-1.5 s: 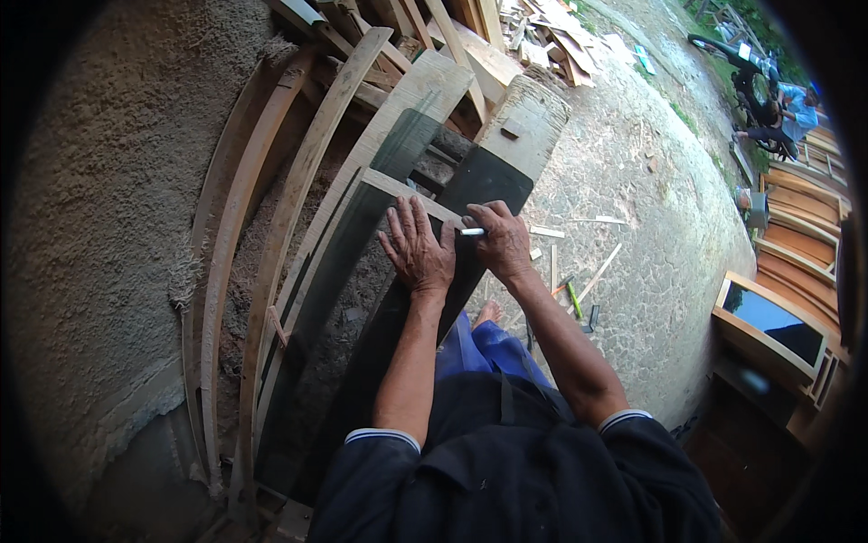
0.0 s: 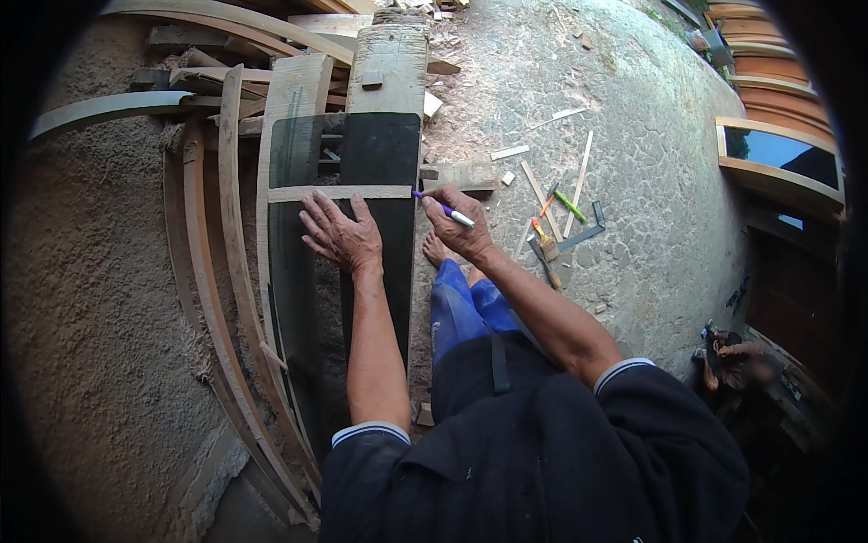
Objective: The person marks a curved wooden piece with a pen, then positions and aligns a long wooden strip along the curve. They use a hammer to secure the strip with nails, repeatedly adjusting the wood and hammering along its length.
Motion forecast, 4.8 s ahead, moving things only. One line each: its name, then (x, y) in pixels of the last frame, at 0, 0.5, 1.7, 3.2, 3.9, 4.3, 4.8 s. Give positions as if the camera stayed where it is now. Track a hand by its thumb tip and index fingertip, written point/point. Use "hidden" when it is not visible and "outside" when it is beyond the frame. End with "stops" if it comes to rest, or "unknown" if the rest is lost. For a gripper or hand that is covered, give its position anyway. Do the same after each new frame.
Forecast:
short thin wooden slat: (339, 193) hidden (337, 195) (390, 233) (429, 262) (361, 319) (409, 323)
purple and white marker pen: (446, 210) (445, 215) (462, 181) (449, 246) (486, 265) (499, 260) (479, 295)
right hand: (426, 201)/(428, 198) (427, 205)/(427, 203) (440, 171)/(437, 166) (464, 260)/(475, 254) (498, 280)/(495, 277) (500, 271)/(495, 274) (474, 315)/(468, 301)

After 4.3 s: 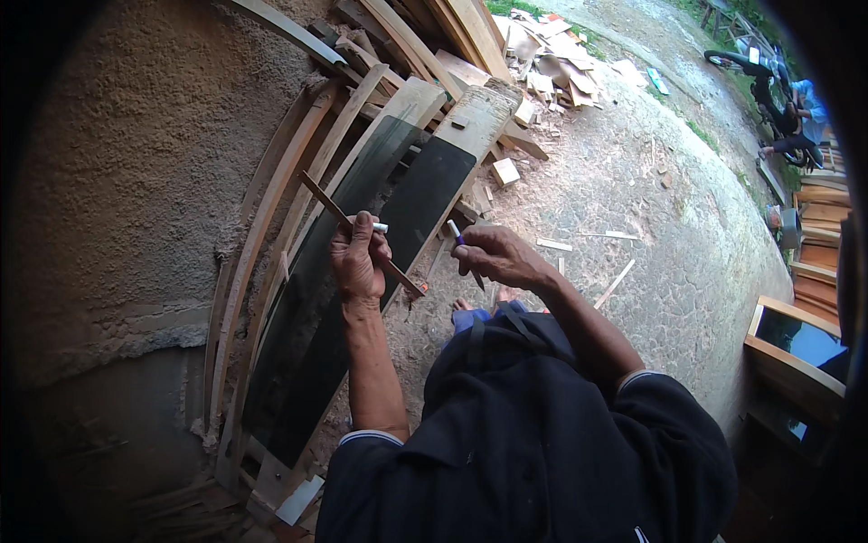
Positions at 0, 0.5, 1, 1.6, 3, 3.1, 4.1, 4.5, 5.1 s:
short thin wooden slat: (362, 235) (386, 261) (397, 257) (396, 243) (391, 131) (391, 131) (413, 114) stops
purple and white marker pen: (462, 246) (430, 238) (428, 235) (450, 129) hidden hidden hidden hidden hidden
left hand: (359, 216)/(368, 222) (369, 235)/(385, 237) (386, 234)/(397, 233) (375, 225)/(390, 221) (412, 274)/(414, 270) (413, 274)/(416, 270) (410, 275)/(409, 270) (403, 311)/(402, 306) (331, 346)/(332, 340)
right hand: (458, 248)/(458, 259) (423, 252)/(422, 236) (410, 244)/(407, 233) (462, 132)/(454, 129) (424, 111)/(420, 113) (423, 111)/(418, 115) (507, 99)/(501, 102) (486, 83)/(478, 75) (333, 182)/(310, 187)

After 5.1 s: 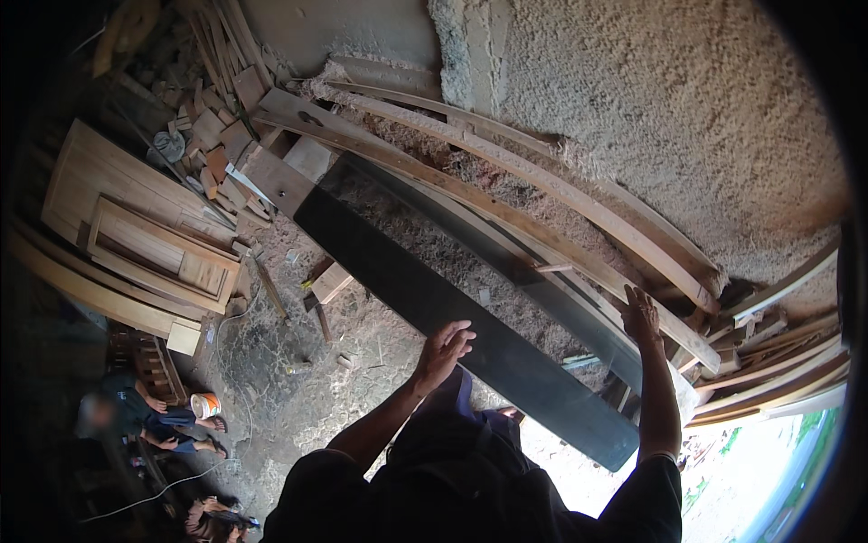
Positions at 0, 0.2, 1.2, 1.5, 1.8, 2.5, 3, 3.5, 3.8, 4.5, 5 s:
long wooden strip: (499, 213) (499, 213) (505, 200) (525, 204) (527, 223) (517, 291) (532, 329) (550, 347) (548, 346) (542, 340) (526, 330)
left hand: (464, 332)/(468, 324) (432, 318)/(436, 312) (451, 281)/(455, 275) (462, 196)/(463, 200) (458, 171)/(464, 182) (515, 314)/(501, 311) (506, 332)/(506, 328) (489, 310)/(490, 314) (494, 313)/(490, 316) (516, 330)/(514, 330) (494, 314)/(491, 314)
right hand: (628, 314)/(627, 287) (620, 312)/(614, 271) (640, 282)/(632, 265) (652, 288)/(648, 274) (647, 304)/(638, 292) (651, 434)/(648, 423) (638, 439)/(635, 425) (633, 443)/(628, 425) (617, 433)/(620, 410) (602, 419)/(602, 406) (586, 405)/(584, 392)

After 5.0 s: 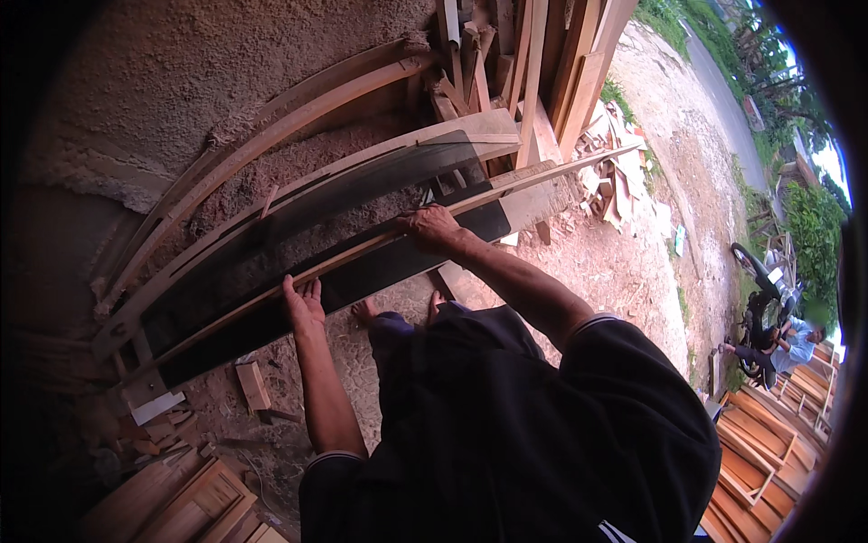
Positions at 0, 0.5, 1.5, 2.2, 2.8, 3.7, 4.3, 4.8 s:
long wooden strip: (373, 244) (331, 263) (372, 250) (319, 273) (346, 282) (354, 284) (374, 268) (378, 246)
left hand: (282, 275)/(297, 275) (299, 273)/(308, 276) (266, 315)/(269, 313) (215, 371)/(213, 371) (176, 379)/(176, 387) (176, 379)/(173, 382) (176, 379)/(174, 385) (282, 315)/(275, 281)
right hand: (416, 230)/(405, 226) (424, 223)/(412, 223) (416, 236)/(407, 230) (416, 235)/(411, 225) (427, 246)/(416, 239) (436, 240)/(425, 234) (444, 238)/(432, 231) (416, 234)/(414, 228)

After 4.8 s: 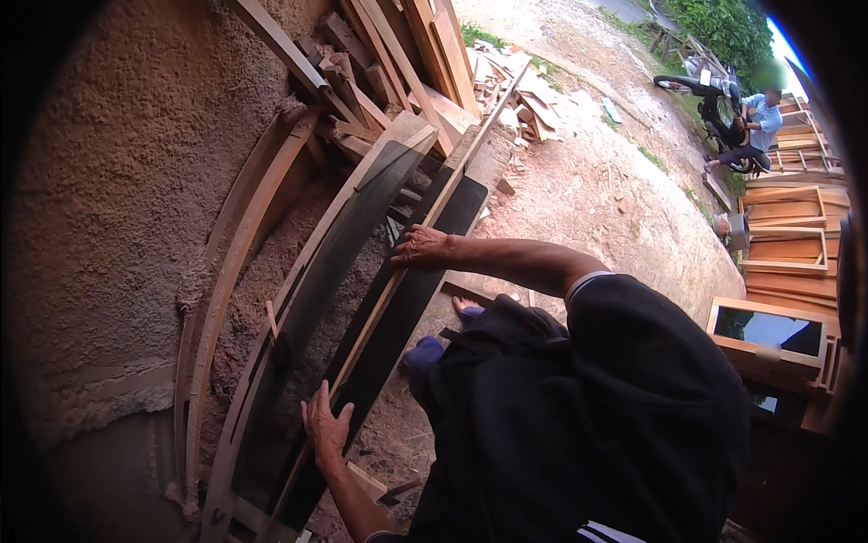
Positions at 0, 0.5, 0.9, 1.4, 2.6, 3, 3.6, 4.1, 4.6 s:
long wooden strip: (385, 296) (373, 305) (385, 314) (377, 346) (349, 404) (347, 402) (395, 322) (393, 326) (392, 331)
left hand: (349, 408)/(322, 385) (325, 416)/(318, 402) (342, 425)/(323, 402) (352, 405)/(321, 402) (319, 432)/(335, 467) (318, 428)/(333, 469) (311, 446)/(313, 442) unknown
right hand: (408, 264)/(403, 260) (390, 288)/(389, 283) (403, 297)/(384, 293) (422, 282)/(393, 277) (438, 261)/(406, 261) (434, 266)/(402, 264) (419, 289)/(396, 284) (414, 302)/(398, 295) (415, 303)/(405, 295)

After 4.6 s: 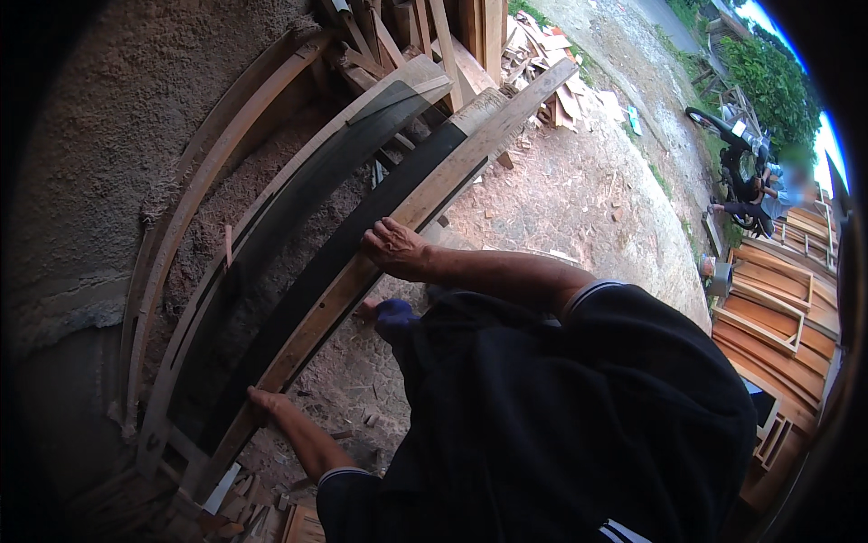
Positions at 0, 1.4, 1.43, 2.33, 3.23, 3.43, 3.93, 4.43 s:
long wooden strip: (351, 281) (300, 348) (299, 348) (295, 355) (268, 387) (271, 384) (268, 390) (266, 392)
right hand: (382, 257)/(372, 246) (415, 230)/(384, 218) (416, 230)/(384, 217) (426, 218)/(393, 205) (407, 234)/(368, 213) (383, 312)/(354, 297) (408, 399)/(404, 375) (392, 410)/(394, 388)

